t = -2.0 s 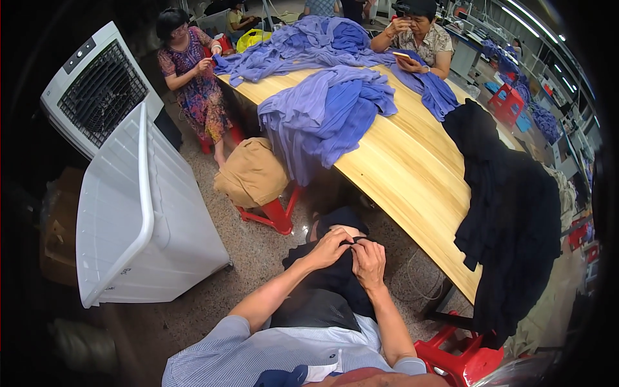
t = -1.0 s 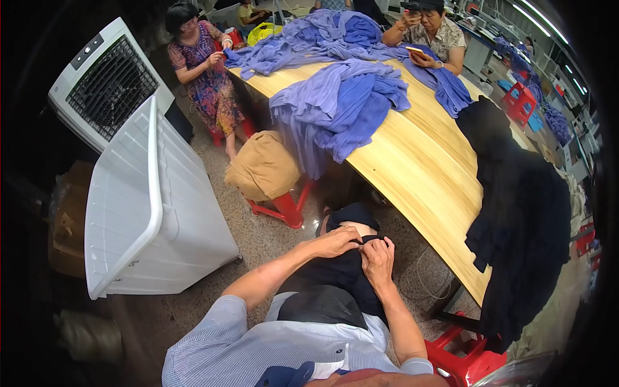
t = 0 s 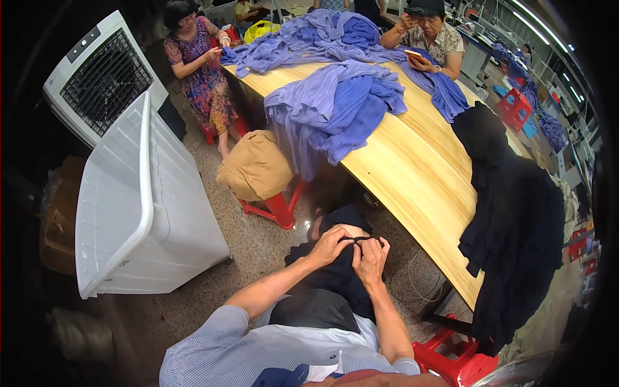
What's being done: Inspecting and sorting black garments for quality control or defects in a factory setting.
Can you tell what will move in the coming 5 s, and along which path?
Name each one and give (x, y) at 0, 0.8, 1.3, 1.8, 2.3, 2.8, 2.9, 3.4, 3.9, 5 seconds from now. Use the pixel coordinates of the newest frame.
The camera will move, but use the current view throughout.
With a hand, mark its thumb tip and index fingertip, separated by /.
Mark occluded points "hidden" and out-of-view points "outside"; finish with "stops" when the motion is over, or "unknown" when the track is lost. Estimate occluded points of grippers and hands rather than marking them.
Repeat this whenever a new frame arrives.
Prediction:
black buttoned garment: (336, 272) (355, 268) (343, 274) (341, 272) (336, 274) (340, 276) (341, 275) (341, 269) (335, 270) (335, 273)
left hand: (351, 241)/(349, 238) (356, 241)/(360, 237) (355, 240)/(354, 237) (352, 240)/(352, 236) (352, 241)/(352, 237) (349, 248)/(349, 241) (347, 257)/(346, 248) (308, 266)/(305, 265) (297, 279)/(282, 277) (347, 252)/(348, 248)
right hand: (357, 246)/(360, 245) (387, 247)/(387, 243) (360, 253)/(362, 249) (359, 256)/(360, 252) (352, 258)/(351, 253) (355, 254)/(356, 248) (357, 252)/(358, 245) (380, 260)/(376, 253) (374, 268)/(375, 259) (351, 261)/(349, 257)

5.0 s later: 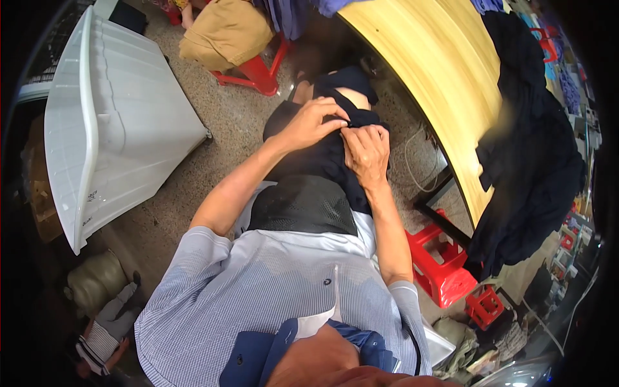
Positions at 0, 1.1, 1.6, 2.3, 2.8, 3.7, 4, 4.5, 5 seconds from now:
black buttoned garment: (327, 151) (323, 151) (324, 151) (335, 156) (343, 152) (326, 150) stops
left hand: (342, 124)/(344, 119) (337, 131)/(338, 125) (336, 133)/(335, 127) (346, 123)/(350, 120) (339, 111)/(345, 107) (346, 110)/(347, 108) (344, 116)/(343, 112) (339, 120)/(340, 117) (337, 123)/(336, 121)
right hand: (347, 136)/(345, 131) (347, 132)/(348, 130) (348, 135)/(348, 135) (357, 129)/(358, 125) (381, 132)/(382, 125) (345, 133)/(343, 123) (346, 132)/(344, 125) (342, 131)/(343, 123) (346, 130)/(346, 129)

